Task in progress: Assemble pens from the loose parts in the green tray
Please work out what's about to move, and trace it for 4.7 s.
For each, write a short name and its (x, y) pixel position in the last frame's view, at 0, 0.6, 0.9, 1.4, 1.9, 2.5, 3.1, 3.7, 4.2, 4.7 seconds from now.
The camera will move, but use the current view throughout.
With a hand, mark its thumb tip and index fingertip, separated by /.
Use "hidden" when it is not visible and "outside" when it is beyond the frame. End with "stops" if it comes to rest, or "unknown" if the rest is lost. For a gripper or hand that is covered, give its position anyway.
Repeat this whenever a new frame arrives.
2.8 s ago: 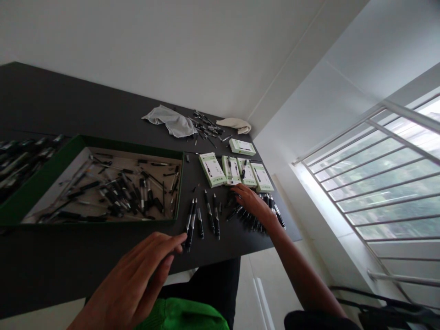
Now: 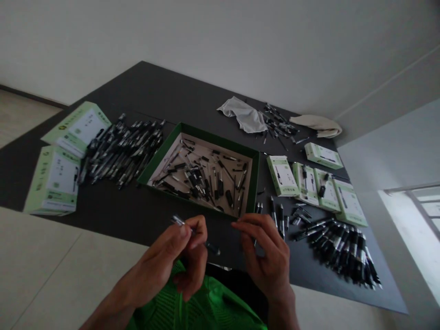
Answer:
clear pen barrel with black grip: (197, 236) (200, 241) (252, 218) (216, 251) (223, 232) (223, 231) (222, 229) stops
left hand: (188, 221)/(191, 256) (183, 256)/(190, 287) (162, 216)/(175, 208) (209, 250)/(224, 246) (224, 241)/(235, 232) (236, 243)/(246, 244) (254, 272)/(256, 275) (121, 191)/(130, 182) unknown
right hand: (242, 235)/(231, 230) (212, 222)/(208, 228) (265, 219)/(262, 218) (273, 265)/(261, 259) (330, 263)/(321, 259) (307, 264)/(296, 269) (303, 262)/(286, 274) (297, 262)/(282, 274) (300, 261)/(283, 274) (295, 260)/(283, 275)

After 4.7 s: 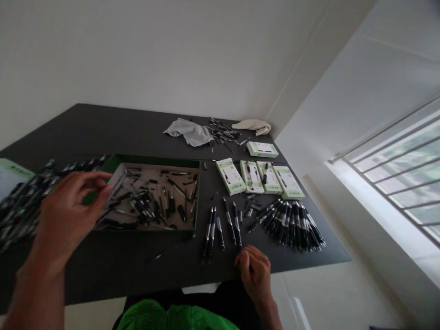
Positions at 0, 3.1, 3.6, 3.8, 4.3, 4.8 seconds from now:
clear pen with black grip: hidden hidden (129, 171) (98, 162) (178, 260) (157, 259)

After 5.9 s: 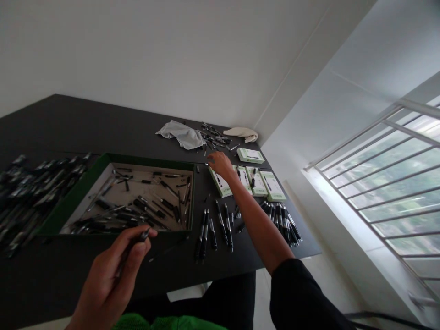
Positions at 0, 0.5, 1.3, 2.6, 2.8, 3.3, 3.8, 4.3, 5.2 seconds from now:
clear pen with black grip: (132, 247) (150, 241) (172, 269) (196, 278) (198, 280) (198, 278) (192, 280) (185, 277) (185, 273)
silver pen tip: hidden hidden (200, 246) (213, 269) (214, 269) (218, 271) (215, 270) (208, 266) hidden
left hand: (145, 246)/(149, 236) (161, 240)/(167, 230) (187, 260)/(195, 247) (205, 277)/(215, 268) (209, 279)/(218, 267) (205, 277)/(216, 267) (200, 278)/(210, 267) (196, 276)/(204, 263) (191, 270)/(199, 259)
right hand: (208, 164)/(208, 160) (202, 161)/(204, 158) (203, 246)/(196, 250) (212, 271)/(220, 284) (214, 272)/(229, 289) (216, 279)/(224, 286) (239, 219)/(235, 217) (235, 214)/(232, 205) (211, 249)/(211, 245)

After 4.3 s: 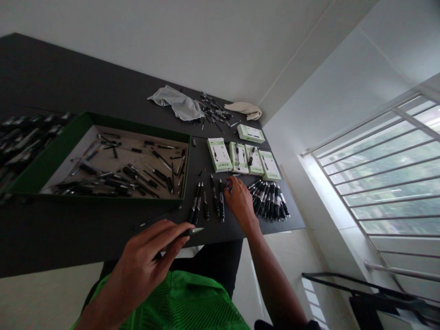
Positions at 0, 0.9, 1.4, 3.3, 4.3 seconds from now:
clear pen cap with black clip: hidden (195, 222) (183, 226) hidden hidden
left hand: (185, 239)/(194, 228) (180, 233)/(189, 224) (171, 235)/(175, 213) (90, 209)/(94, 207) (192, 218)/(186, 213)
right hand: (228, 188)/(226, 180) (202, 215)/(202, 211) (186, 222)/(188, 222) (257, 206)/(248, 204) (233, 188)/(232, 186)

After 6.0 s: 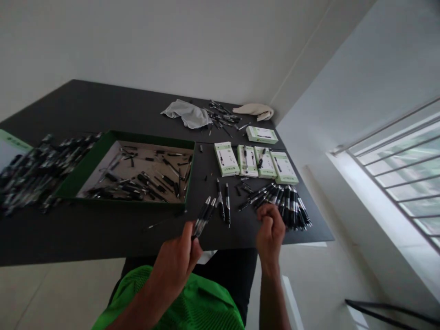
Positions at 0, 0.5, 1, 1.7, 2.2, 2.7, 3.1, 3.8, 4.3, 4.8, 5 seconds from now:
pair of black gel pens: (203, 216) (253, 222) (287, 202) hidden hidden hidden hidden hidden hidden hidden hidden
black pen with clear barrel: (215, 204) (215, 204) (215, 204) (215, 204) (213, 208) (211, 209) (207, 206) (206, 206) (206, 207) (208, 207) (202, 213)
black gel pen: (228, 204) (228, 204) (228, 204) (228, 204) (227, 199) (272, 196) hidden hidden hidden hidden hidden
black gel pen: (221, 200) (221, 200) (221, 200) (221, 200) (221, 200) (221, 200) (225, 196) (271, 202) hidden hidden hidden
left hand: (195, 238)/(198, 228) (237, 245)/(241, 232) (221, 232)/(225, 218) (216, 229)/(221, 228) (210, 217)/(207, 213) (208, 218)/(205, 214) (205, 216)/(203, 212) (203, 215)/(202, 212) (205, 214)/(201, 211) (202, 211)/(209, 218) (195, 219)/(202, 232)
right hand: (263, 212)/(259, 217) (249, 226)/(244, 229) (285, 192)/(287, 202) (253, 207)/(255, 211) (227, 207)/(230, 212) (268, 198)/(269, 206) (220, 203)/(226, 211) (266, 198)/(269, 210) (249, 224)/(241, 219) (238, 204)/(233, 206) (221, 203)/(216, 205)

